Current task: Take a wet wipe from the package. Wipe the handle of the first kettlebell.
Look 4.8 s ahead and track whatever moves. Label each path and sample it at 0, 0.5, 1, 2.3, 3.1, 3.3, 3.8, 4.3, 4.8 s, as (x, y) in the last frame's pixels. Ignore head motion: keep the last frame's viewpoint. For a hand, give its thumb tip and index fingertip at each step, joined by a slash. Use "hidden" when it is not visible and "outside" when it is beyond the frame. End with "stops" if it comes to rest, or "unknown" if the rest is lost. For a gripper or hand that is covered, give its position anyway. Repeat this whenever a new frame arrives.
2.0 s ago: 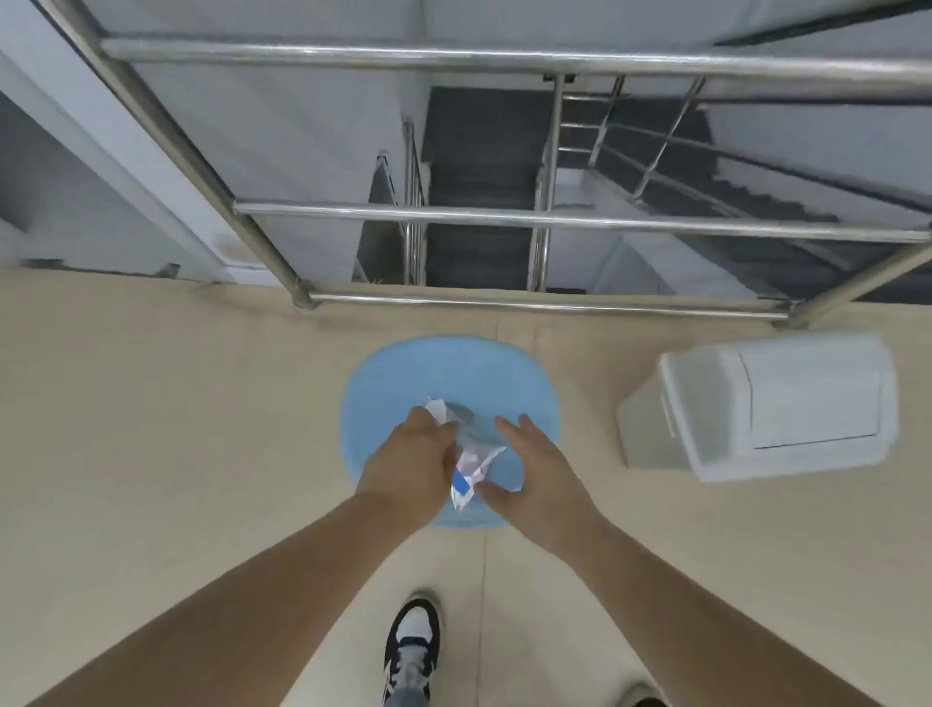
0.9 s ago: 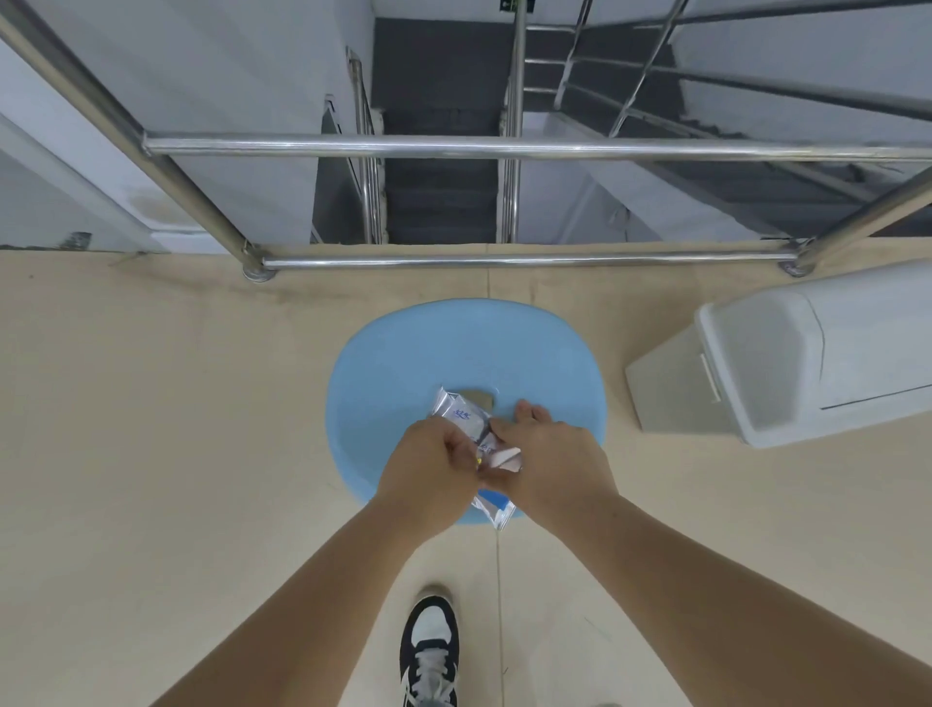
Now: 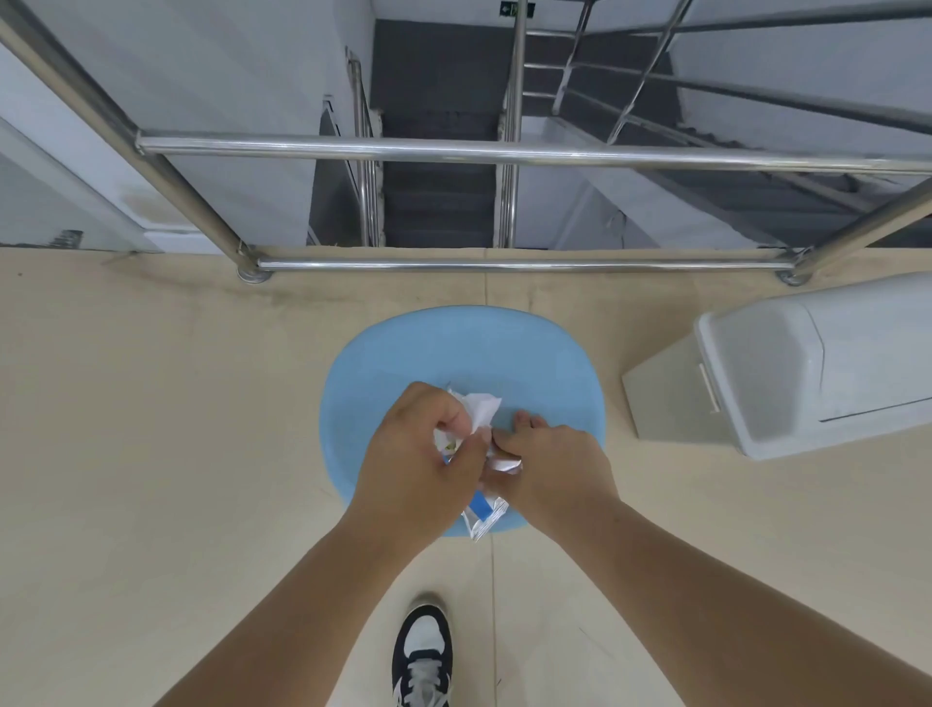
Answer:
white wet wipe: (472, 413) (470, 397) (533, 420) hidden hidden hidden hidden hidden outside
blue and white wet wipe package: (485, 488) (482, 486) (520, 513) hidden hidden hidden hidden hidden hidden
left hand: (474, 428)/(460, 436) (474, 394)/(452, 405) (535, 382)/(516, 365) unknown
right hand: (472, 467)/(492, 455) (470, 475)/(490, 455) (578, 377)/(555, 384) unknown

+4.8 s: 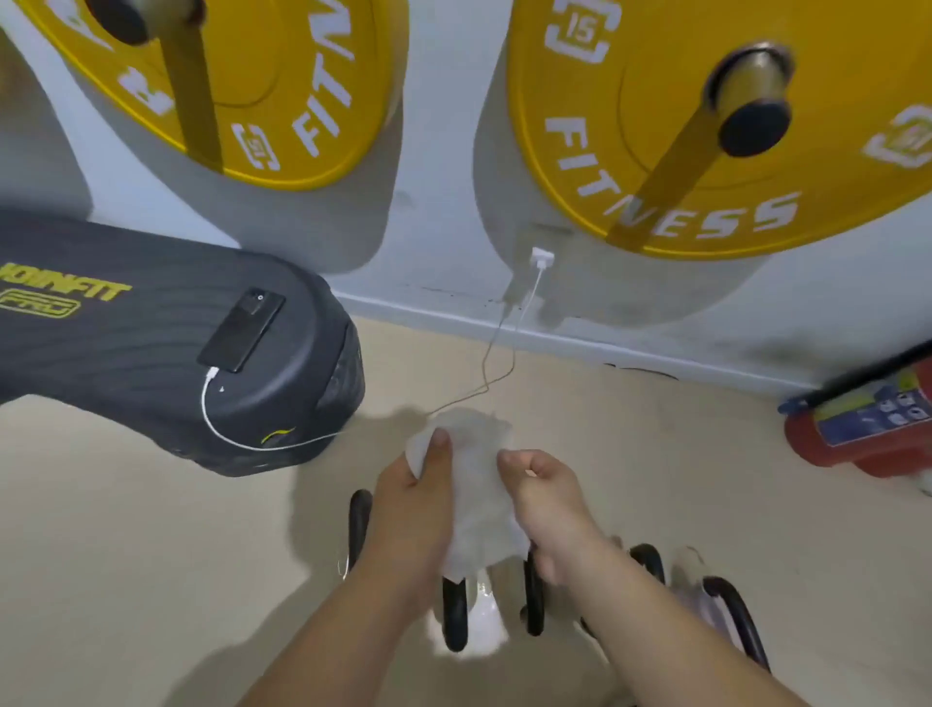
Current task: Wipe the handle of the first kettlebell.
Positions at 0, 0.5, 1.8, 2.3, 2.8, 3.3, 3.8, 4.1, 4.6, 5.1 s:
white wet wipe: (475, 496) (406, 523) (339, 579) (303, 561) (352, 504) (372, 579) (370, 571) (395, 544) (365, 558) (359, 526)
beige kettlebell with black handle: (357, 536) (357, 536) (379, 553) (383, 550) (382, 547) (381, 544) (372, 545) (387, 563) (374, 542) (376, 548)
left hand: (438, 433)/(462, 449) (360, 483)/(386, 487) (315, 562)/(334, 551) (315, 557)/(318, 528) (372, 551)/(346, 499) (403, 614)/(373, 575) (392, 597)/(367, 561) (359, 512)/(339, 505) (370, 566)/(334, 532) (351, 580)/(348, 515)
right hand: (498, 456)/(491, 470) (432, 488)/(422, 515) (341, 508)/(351, 503) (354, 511)/(354, 498) (375, 520)/(372, 523) (352, 505)/(361, 502) (345, 507)/(354, 497) (338, 510)/(347, 509) (350, 503)/(358, 503) (378, 483)/(374, 503)

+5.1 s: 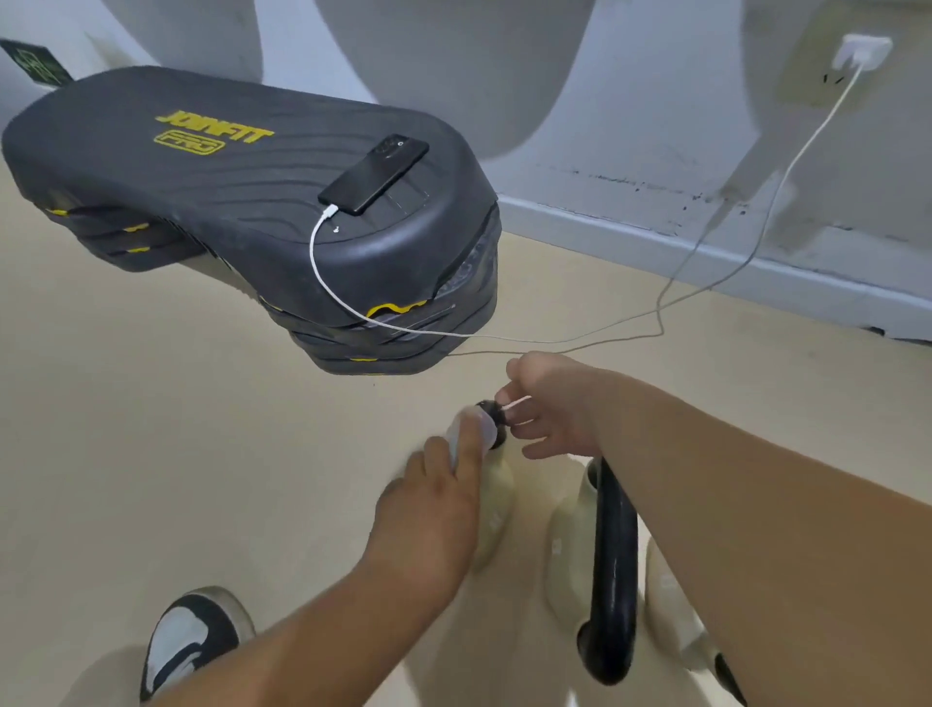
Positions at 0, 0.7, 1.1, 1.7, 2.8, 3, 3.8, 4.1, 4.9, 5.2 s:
white wet wipe: (475, 431) (484, 452) (506, 402) (468, 453) (474, 449) (474, 404) (462, 459) (456, 428) (424, 507) (462, 435)
beige kettlebell with black handle: (485, 488) (499, 501) (483, 523) (481, 502) (426, 509) (411, 516) (393, 523) (403, 519) (389, 547) (403, 524)
left hand: (449, 507)/(463, 410) (488, 502)/(476, 422) (484, 445)/(491, 395) (454, 538)/(461, 434) (345, 510)/(374, 465) (374, 498)/(399, 459) (381, 525)/(402, 485) (387, 513)/(407, 477) (374, 537)/(392, 500) (374, 516)/(394, 482)
right hand: (513, 379)/(501, 410) (513, 340)/(507, 379) (526, 342)/(515, 369) (508, 342)/(507, 370) (412, 492)/(436, 451) (469, 419)/(478, 415) (425, 498)/(441, 424) (471, 434)/(450, 433) (435, 475)/(441, 477) (475, 426)/(480, 440)

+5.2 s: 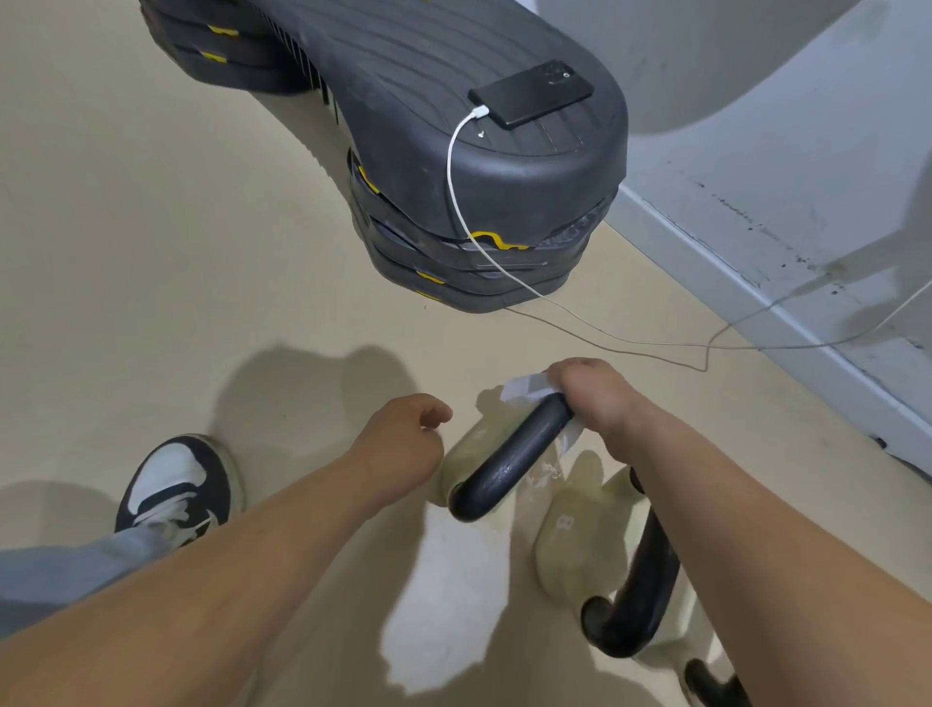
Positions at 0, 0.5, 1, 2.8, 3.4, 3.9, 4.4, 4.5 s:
white wet wipe: (536, 391) (528, 442) (534, 384) hidden (503, 540) (553, 517) (569, 500) (561, 490)
beige kettlebell with black handle: (501, 455) (509, 441) (493, 464) (517, 452) (558, 536) stops
left hand: (423, 434)/(447, 409) (399, 443)/(423, 415) (419, 443)/(446, 419) (426, 483)/(453, 459) (491, 490)/(491, 502) (573, 422)/(572, 439) (585, 452)/(583, 459) (548, 433)/(550, 440)
right hand: (555, 387)/(551, 402) (412, 489)/(473, 495) (566, 371)/(539, 370) unknown

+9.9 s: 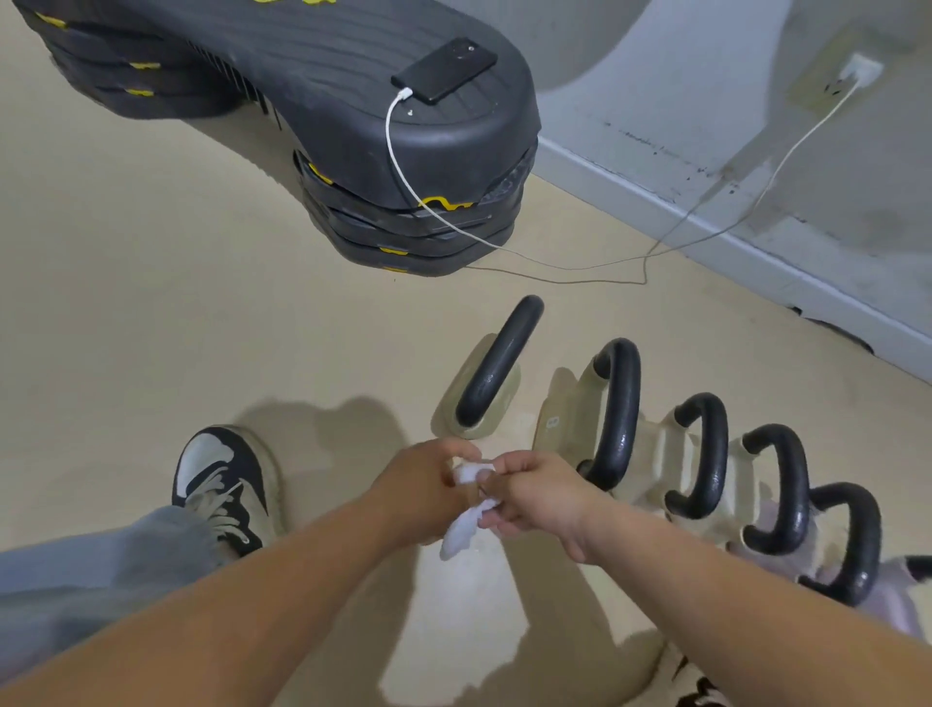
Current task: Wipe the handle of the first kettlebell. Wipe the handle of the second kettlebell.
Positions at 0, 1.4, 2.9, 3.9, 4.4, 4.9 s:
white wet wipe: (467, 510) (600, 512) (619, 423) (617, 363) (610, 383) (604, 370)
left hand: (484, 475)/(471, 475) (577, 482)/(559, 474) (576, 463)/(574, 419) (547, 471)/(581, 424) (567, 434)/(568, 445) (569, 439)/(575, 426)
right hand: (478, 482)/(480, 491) (638, 506)/(635, 497) (586, 436)/(627, 404) (598, 393)/(617, 373) (612, 378)/(613, 361) (601, 349)/(601, 357)

